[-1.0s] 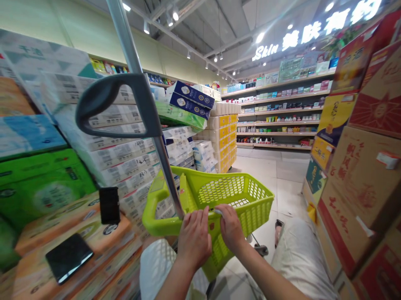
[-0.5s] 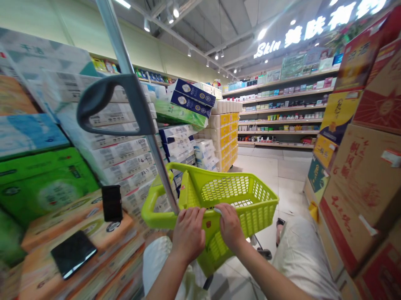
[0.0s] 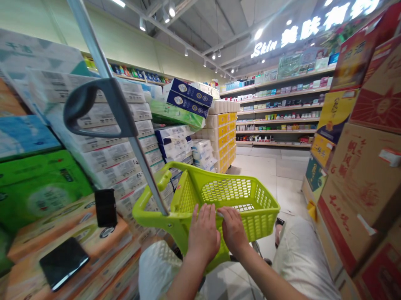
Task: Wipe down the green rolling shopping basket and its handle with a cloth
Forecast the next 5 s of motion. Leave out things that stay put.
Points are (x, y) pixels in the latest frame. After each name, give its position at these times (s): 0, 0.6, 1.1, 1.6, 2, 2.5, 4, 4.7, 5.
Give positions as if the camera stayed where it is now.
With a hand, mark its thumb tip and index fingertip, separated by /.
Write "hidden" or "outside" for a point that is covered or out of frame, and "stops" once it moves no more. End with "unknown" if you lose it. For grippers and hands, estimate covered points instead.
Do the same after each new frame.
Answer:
small white cloth: (221, 215) (219, 216) (220, 216) (221, 215) (240, 212) (239, 213) (241, 215) (223, 217) (236, 214)
left hand: (214, 229)/(214, 207) (212, 233)/(214, 212) (212, 231)/(214, 211) (215, 231)/(217, 210) (216, 230)/(218, 209) (215, 230)/(217, 210) (214, 233)/(217, 214) stops
right hand: (227, 218)/(218, 211) (227, 221)/(216, 213) (225, 219)/(215, 212) (228, 219)/(219, 211) (244, 215)/(236, 209) (241, 217)/(233, 210) (244, 218)/(236, 211) (229, 222)/(220, 214) (240, 219)/(232, 211)

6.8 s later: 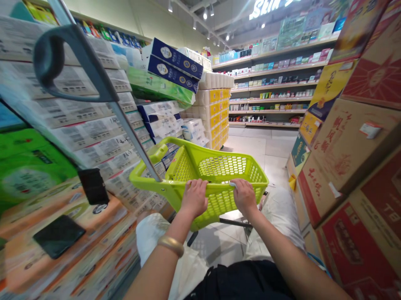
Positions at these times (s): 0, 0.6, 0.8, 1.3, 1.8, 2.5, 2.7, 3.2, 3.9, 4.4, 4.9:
green rolling shopping basket: (204, 177) (208, 176) (208, 173) (210, 176) (210, 176) (215, 178) (216, 180) (216, 180) (216, 181) (217, 175) (216, 171)
small white cloth: (233, 184) (241, 188) (237, 188) (254, 199) (249, 202) (208, 203) (213, 218) (241, 221) (231, 230) (225, 214) (223, 203)
left hand: (204, 197)/(207, 184) (199, 193)/(203, 180) (210, 199)/(215, 179) (216, 204)/(219, 184) (211, 202)/(216, 183) (195, 190)/(200, 181) (193, 189)/(198, 180) (194, 193)/(201, 179) (230, 241)/(229, 217) (223, 220)/(224, 208) (209, 209)/(211, 202)
right hand: (237, 187)/(230, 183) (245, 191)/(238, 185) (241, 191)/(234, 186) (258, 203)/(248, 195) (256, 206)/(245, 198) (216, 212)/(203, 204) (224, 231)/(209, 223) (247, 223)/(235, 217) (237, 233)/(225, 224) (231, 216)/(221, 210) (227, 205)/(219, 200)

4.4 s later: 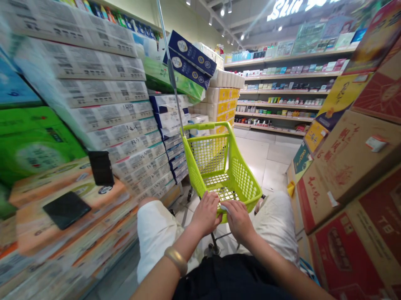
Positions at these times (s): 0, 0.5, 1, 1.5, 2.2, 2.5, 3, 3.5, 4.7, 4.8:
small white cloth: (224, 208) (222, 198) (232, 198) (227, 199) (214, 203) (235, 198) (233, 199) (234, 199) (217, 203) (213, 204)
left hand: (221, 214)/(222, 203) (208, 202)/(210, 197) (211, 204)/(213, 198) (211, 207)/(213, 198) stops
right hand: (229, 211)/(219, 205) (226, 201)/(219, 195) (235, 201)/(228, 195) (224, 199)/(222, 197) (217, 203)/(213, 201) (235, 198)/(231, 196) (233, 199)/(229, 197) (236, 200)/(230, 195) (221, 204)/(215, 201) (216, 206)/(210, 203)

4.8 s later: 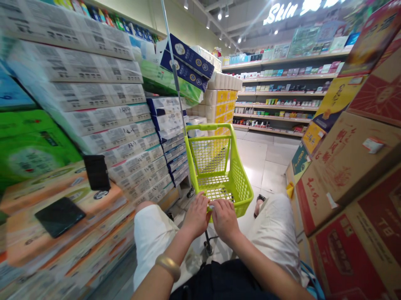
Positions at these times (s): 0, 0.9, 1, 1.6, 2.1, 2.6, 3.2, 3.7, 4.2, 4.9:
small white cloth: (212, 208) (233, 203) (216, 208) (217, 211) (212, 211) (213, 210) (230, 207) (234, 206) (234, 203) (217, 208)
right hand: (215, 210)/(209, 206) (234, 204)/(229, 202) (221, 208)/(215, 206) (216, 210)/(213, 208) (212, 212)/(209, 209) (215, 211)/(210, 207) (237, 210)/(228, 203) (239, 208)/(229, 206) (242, 208)/(232, 205) (216, 211)/(212, 203)

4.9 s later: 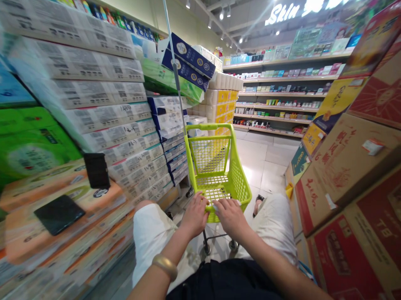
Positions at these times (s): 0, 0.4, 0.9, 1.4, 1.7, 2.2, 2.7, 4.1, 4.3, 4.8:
green rolling shopping basket: (216, 172) (215, 173) (214, 174) (213, 174) (212, 175) (213, 176) stops
small white cloth: (216, 208) (226, 208) (232, 207) (235, 206) (226, 209) (218, 216) (228, 204) (218, 222) (224, 203) (223, 203)
left hand: (205, 213)/(209, 207) (206, 214)/(210, 209) (205, 213)/(208, 210) (202, 213)/(205, 211) (194, 214)/(196, 211) (181, 213)/(187, 197) (214, 229)/(220, 212) (209, 232)/(212, 226) stops
right hand: (215, 211)/(211, 203) (226, 210)/(221, 206) (234, 210)/(227, 205) (238, 210)/(231, 206) (228, 213)/(222, 208) (223, 219)/(213, 215) (230, 209)/(222, 203) (222, 227)/(214, 224) (227, 208)/(220, 206) (227, 207)/(220, 206)

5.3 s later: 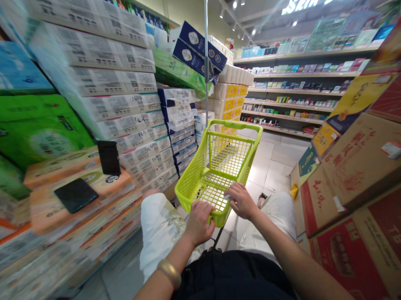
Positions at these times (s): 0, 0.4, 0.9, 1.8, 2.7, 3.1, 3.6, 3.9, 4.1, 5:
small white cloth: (227, 197) (223, 208) (218, 213) (222, 198) (225, 191) (217, 199) (213, 203) (218, 194) (210, 199) (221, 193)
left hand: (211, 220)/(215, 214) (212, 221)/(215, 215) (211, 219)/(214, 214) (206, 214)/(210, 209) (201, 213)/(206, 210) (196, 212)/(202, 210) (195, 210)/(201, 209) (196, 209)/(202, 207) (192, 205)/(197, 206) (212, 211)/(215, 205)
right hand: (232, 200)/(224, 199) (228, 210)/(220, 209) (223, 217)/(216, 214) (224, 202)/(217, 200) (228, 196)/(221, 193) (221, 202)/(214, 199) (216, 206)/(209, 203) (220, 198)/(214, 195) (215, 201)/(208, 199) (225, 195)/(218, 192)

